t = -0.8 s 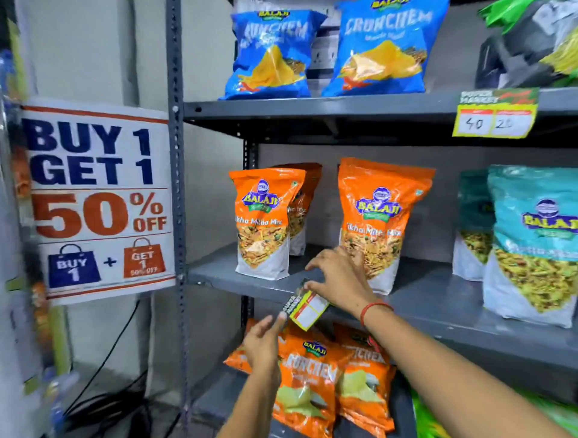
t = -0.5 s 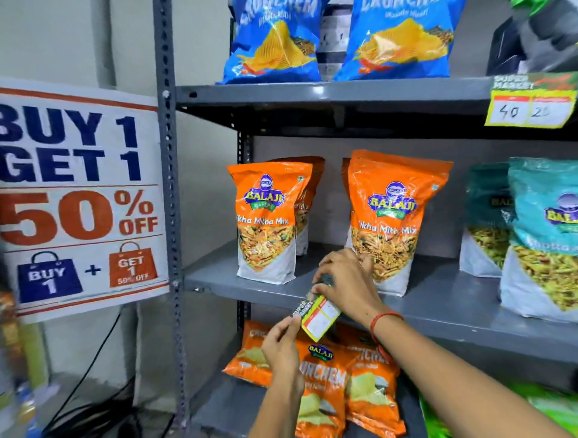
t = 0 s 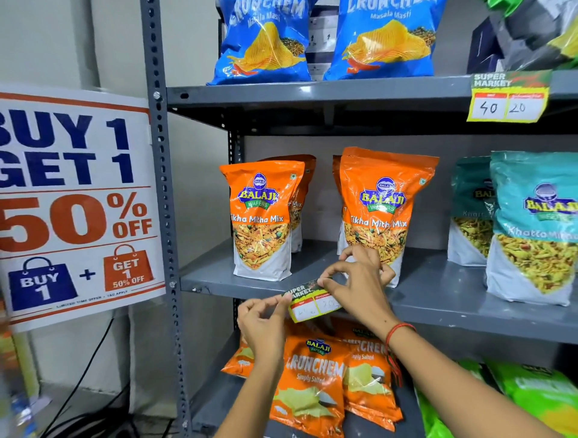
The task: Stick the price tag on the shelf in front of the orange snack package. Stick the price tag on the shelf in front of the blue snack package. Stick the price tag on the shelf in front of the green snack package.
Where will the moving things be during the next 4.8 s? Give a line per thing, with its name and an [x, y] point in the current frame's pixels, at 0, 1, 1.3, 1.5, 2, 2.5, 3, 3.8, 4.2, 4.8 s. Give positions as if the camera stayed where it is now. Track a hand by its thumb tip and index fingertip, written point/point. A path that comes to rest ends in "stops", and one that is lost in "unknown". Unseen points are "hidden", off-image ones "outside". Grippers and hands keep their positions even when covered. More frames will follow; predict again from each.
yellow supermarket price tag: [312, 301] [309, 311] stops
left hand: [288, 294]/[282, 299] [291, 294]/[286, 300] [291, 293]/[275, 299] [288, 291]/[271, 292] [562, 286]/[547, 269] outside outside outside outside outside
right hand: [319, 277]/[322, 281] [323, 296]/[326, 303] [322, 296]/[338, 291] [332, 296]/[348, 288] outside outside outside outside outside outside

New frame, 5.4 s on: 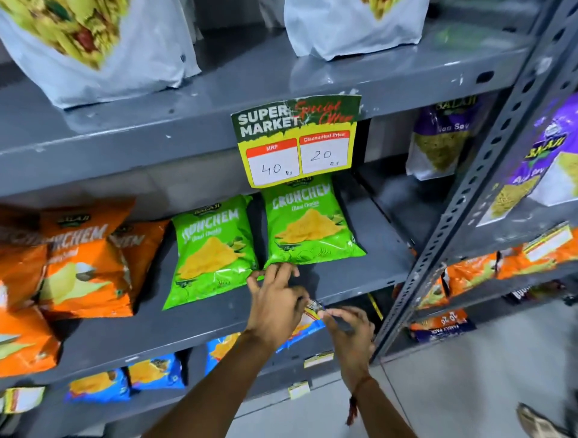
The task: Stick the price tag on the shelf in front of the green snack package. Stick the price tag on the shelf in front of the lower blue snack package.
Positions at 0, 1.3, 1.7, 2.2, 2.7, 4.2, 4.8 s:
yellow supermarket price tag: [311, 314] [305, 321] [300, 317] [268, 333] hidden hidden hidden
yellow supermarket price tag: [21, 399] [21, 399] [21, 399] [21, 399] outside outside outside
left hand: [304, 302]/[302, 299] [287, 319]/[285, 323] [282, 315]/[277, 325] [134, 372]/[134, 366] outside outside outside
right hand: [322, 310]/[325, 310] [321, 315]/[323, 314] [318, 308]/[330, 312] [191, 320]/[203, 306] outside outside [13, 408]/[20, 384]

